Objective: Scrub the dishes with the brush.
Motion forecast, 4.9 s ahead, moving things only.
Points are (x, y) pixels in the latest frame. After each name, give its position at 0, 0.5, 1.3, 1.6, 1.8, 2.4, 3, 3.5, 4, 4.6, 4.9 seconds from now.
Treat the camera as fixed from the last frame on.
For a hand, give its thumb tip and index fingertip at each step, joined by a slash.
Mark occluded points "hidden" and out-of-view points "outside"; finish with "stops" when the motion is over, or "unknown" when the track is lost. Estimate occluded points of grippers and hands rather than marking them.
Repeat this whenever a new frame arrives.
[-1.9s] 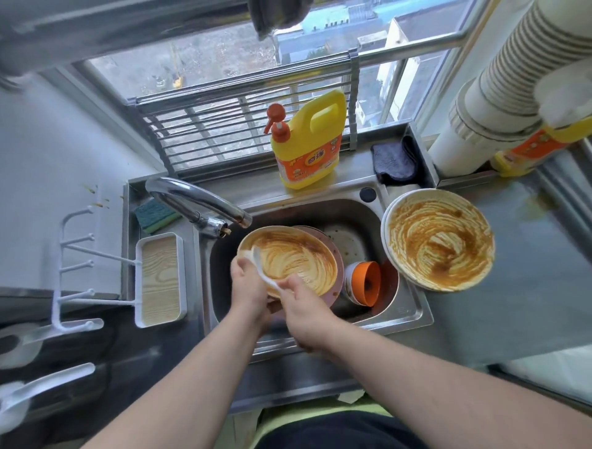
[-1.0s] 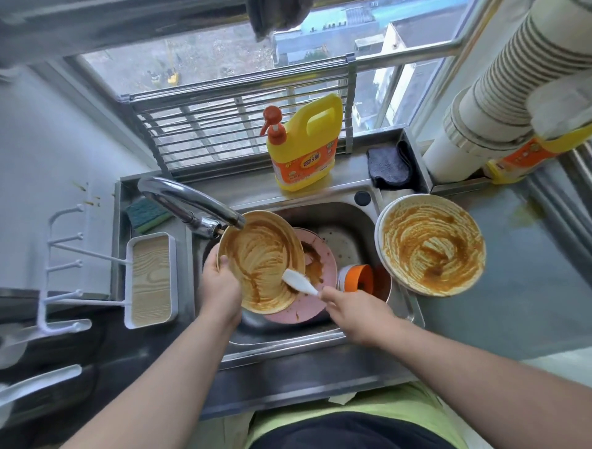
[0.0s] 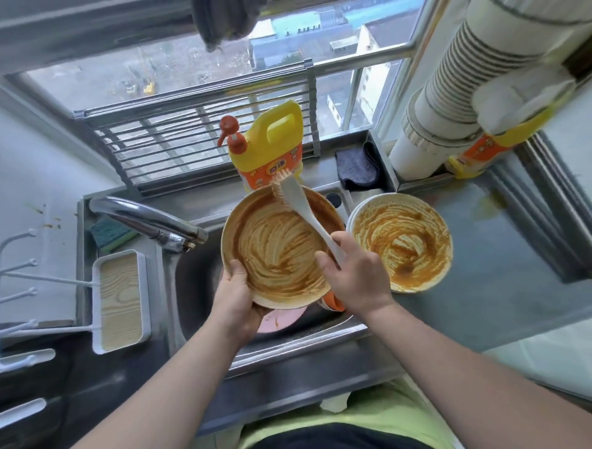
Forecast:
white dish brush: (303, 208) (429, 230) (274, 267) (280, 270) (293, 274) (276, 257) (262, 255) (285, 244) (283, 239) (302, 277) (237, 283)
yellow plate: (281, 247) (394, 247) (408, 240) stops
pink plate: (280, 318) (280, 318) (257, 280) (241, 284) (238, 288) (254, 288) (244, 286) (258, 284) (257, 284) (214, 295) (242, 297)
left hand: (235, 260)/(249, 249) (351, 240)/(350, 239) (229, 287)/(230, 286) (220, 292)/(219, 265) (209, 288)/(223, 260) (208, 302)/(208, 296) (219, 304)/(201, 282) (222, 301)/(215, 291) (227, 287)/(232, 288) (214, 283)/(198, 242) (218, 279)/(224, 262)
right hand: (321, 253)/(329, 241) (442, 265)/(445, 268) (291, 282)/(292, 283) (300, 281)/(306, 289) (312, 286)/(317, 294) (298, 286)/(296, 283) (289, 284)/(286, 280) (301, 281)/(302, 272) (300, 272)/(299, 266) (328, 296)/(319, 289) (272, 302)/(258, 294)

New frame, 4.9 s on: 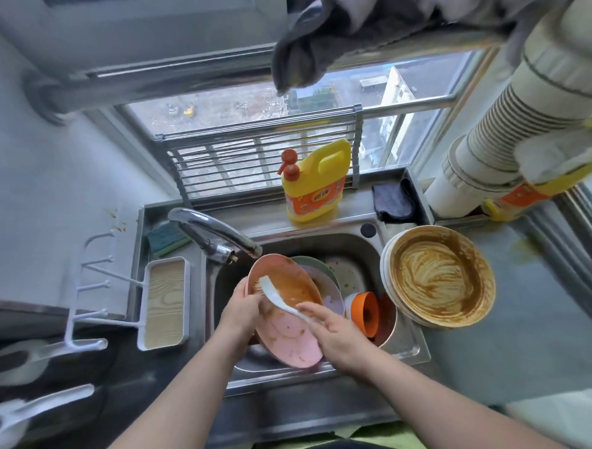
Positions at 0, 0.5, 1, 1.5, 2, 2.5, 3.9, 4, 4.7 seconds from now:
white dish brush: (278, 298) (284, 293) (308, 292) (271, 322) (311, 316) (323, 288) (298, 322) (307, 315) (301, 255)
pink plate: (287, 311) (296, 302) (285, 293) (276, 288) (273, 284) (278, 284) (283, 280) (279, 285) (278, 301)
left hand: (260, 292)/(265, 278) (251, 297)/(264, 292) (243, 292)/(249, 281) (230, 296)/(237, 288) (227, 291)/(237, 288) (228, 288)/(239, 285) (261, 261)/(262, 245) (257, 262)/(259, 252) (264, 270)/(265, 247)
right hand: (309, 321)/(296, 311) (304, 321)/(296, 310) (323, 316)/(315, 308) (305, 346)/(295, 338) (341, 335)/(331, 326) (352, 308)/(341, 299) (327, 344)/(315, 331) (336, 339)/(321, 325) (342, 273)/(303, 254)

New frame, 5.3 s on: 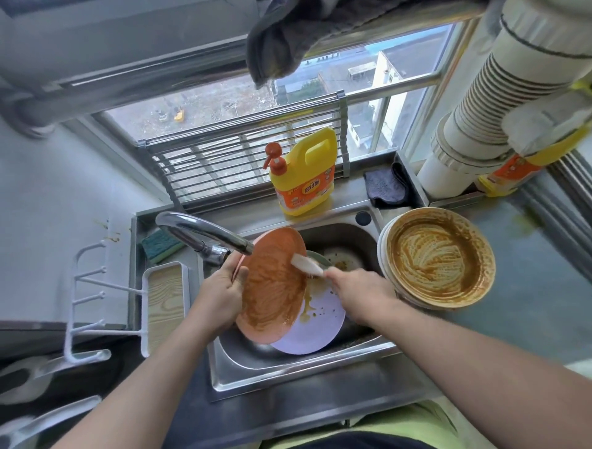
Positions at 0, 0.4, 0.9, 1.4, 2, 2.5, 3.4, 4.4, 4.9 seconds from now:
white dish brush: (309, 266) (317, 291) (281, 288) (294, 260) (270, 314) (307, 316) (273, 293) (281, 274) (347, 280)
pink plate: (272, 285) (270, 288) (305, 304) (303, 299) (287, 281) (282, 269) (289, 282) (302, 307) (293, 277)
left hand: (245, 264)/(243, 249) (238, 274)/(237, 257) (262, 288)/(267, 279) (265, 291)/(269, 279) (236, 276)/(248, 272) (246, 258)/(253, 262) (236, 291)/(245, 289) (244, 294)/(262, 291) (239, 275)/(246, 265)
right hand: (345, 285)/(327, 277) (336, 308)/(331, 308) (302, 303)/(293, 305) (305, 274)/(299, 270) (301, 324)/(290, 330) (340, 335)/(334, 333) (305, 315)/(293, 308) (317, 284)/(309, 282) (376, 308)/(364, 299)

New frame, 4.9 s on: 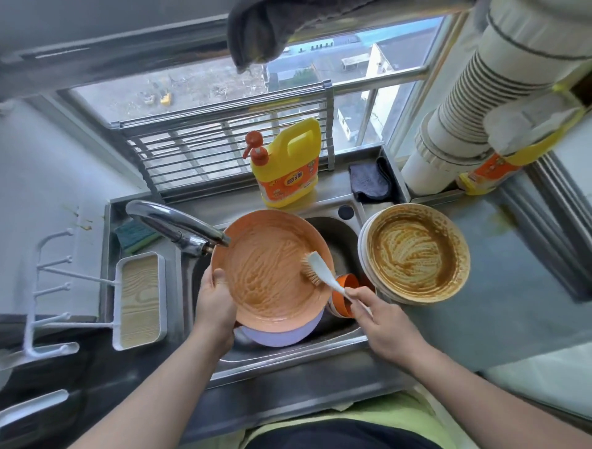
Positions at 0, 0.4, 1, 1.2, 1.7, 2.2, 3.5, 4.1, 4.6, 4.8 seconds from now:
white dish brush: (326, 274) (436, 250) (307, 257) (291, 285) (299, 281) (301, 270) (289, 259) (251, 308) (268, 316) (290, 277)
pink plate: (272, 270) (395, 250) (414, 252) stops
lavender plate: (282, 335) (282, 335) (281, 294) (279, 288) (256, 280) (260, 274) (258, 280) (253, 285) (241, 272) (239, 277)
left hand: (216, 267)/(225, 257) (335, 232)/(343, 232) (245, 311)/(234, 305) (245, 308)/(238, 303) (243, 301)/(233, 274) (238, 295)/(241, 253) (214, 291)/(225, 284) (208, 291)/(218, 284) (195, 281)/(203, 274) (196, 279)/(203, 272)
right hand: (353, 302)/(342, 293) (467, 285)/(453, 268) (327, 283)/(328, 287) (319, 302)/(318, 302) (321, 295)/(328, 303) (319, 289)/(311, 294) (321, 283)/(302, 264) (291, 326)/(273, 308) (304, 332)/(282, 313) (330, 295)/(303, 277)

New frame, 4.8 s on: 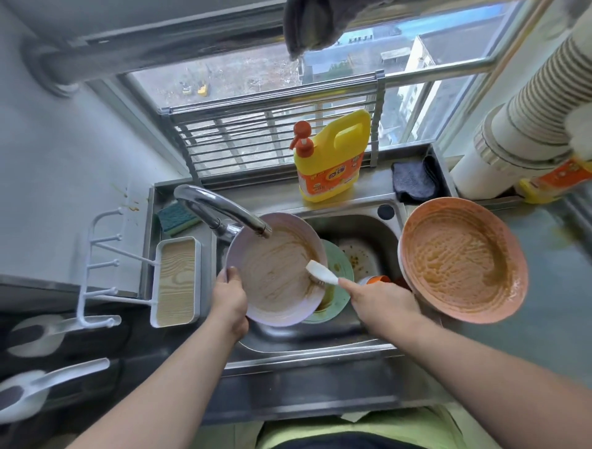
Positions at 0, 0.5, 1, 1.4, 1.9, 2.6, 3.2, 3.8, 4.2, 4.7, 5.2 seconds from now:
white dish brush: (324, 274) (296, 314) (319, 279) (319, 250) (323, 272) (281, 283) (302, 254) (273, 283) (279, 283) (275, 264) (277, 260)
lavender plate: (276, 269) (274, 267) (270, 282) (272, 278) (275, 269) (306, 274) (319, 275) (304, 275) (305, 280) (308, 279) (310, 275)
left hand: (230, 267)/(237, 260) (228, 259)/(241, 252) (237, 256)/(252, 237) (242, 244)/(249, 230) (231, 249)/(238, 237) (261, 260)/(271, 255) (275, 264)/(283, 250) (252, 266)/(256, 250) (250, 265)/(263, 252) (260, 270)/(270, 254) (265, 256)/(273, 244)
right hand: (365, 297)/(337, 275) (331, 340)/(313, 327) (357, 292)/(323, 277) (368, 253)/(321, 241) (357, 295)/(334, 285) (303, 301)/(292, 296) (313, 266)/(303, 264) (297, 294)/(283, 290) (306, 303)/(296, 295) (288, 290)/(282, 280) (288, 276)/(281, 279)

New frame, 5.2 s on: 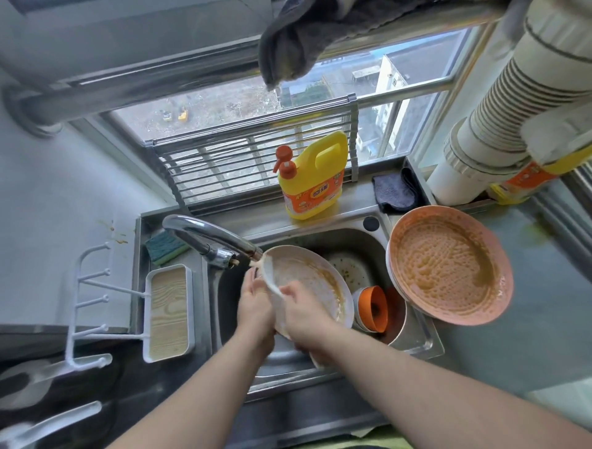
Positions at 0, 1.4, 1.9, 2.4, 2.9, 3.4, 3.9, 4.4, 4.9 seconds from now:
white dish brush: (270, 280) (298, 322) (271, 294) (287, 266) (324, 260) (284, 314) (462, 244) (443, 239) (308, 283)
lavender plate: (303, 293) (276, 285) (296, 287) (308, 282) (329, 281) (290, 279) (415, 270) (456, 263) (456, 263)
green plate: (322, 302) (322, 302) (322, 302) (322, 302) (322, 302) (322, 302) (322, 302) (322, 302) (307, 291)
left hand: (257, 277)/(264, 265) (235, 281)/(250, 256) (252, 273)/(254, 270) (257, 268)/(271, 268) (268, 257)/(287, 259) (234, 272)/(245, 271) (351, 244)/(363, 242) (344, 261)/(349, 258) (277, 309)/(277, 305)
right hand: (281, 296)/(275, 299) (332, 346)/(314, 332) (291, 323)/(284, 312) (316, 291)/(304, 282) (355, 286)/(343, 272) (324, 333)/(309, 321) (483, 283)/(495, 274) (464, 276)/(483, 290) (341, 310)/(333, 296)

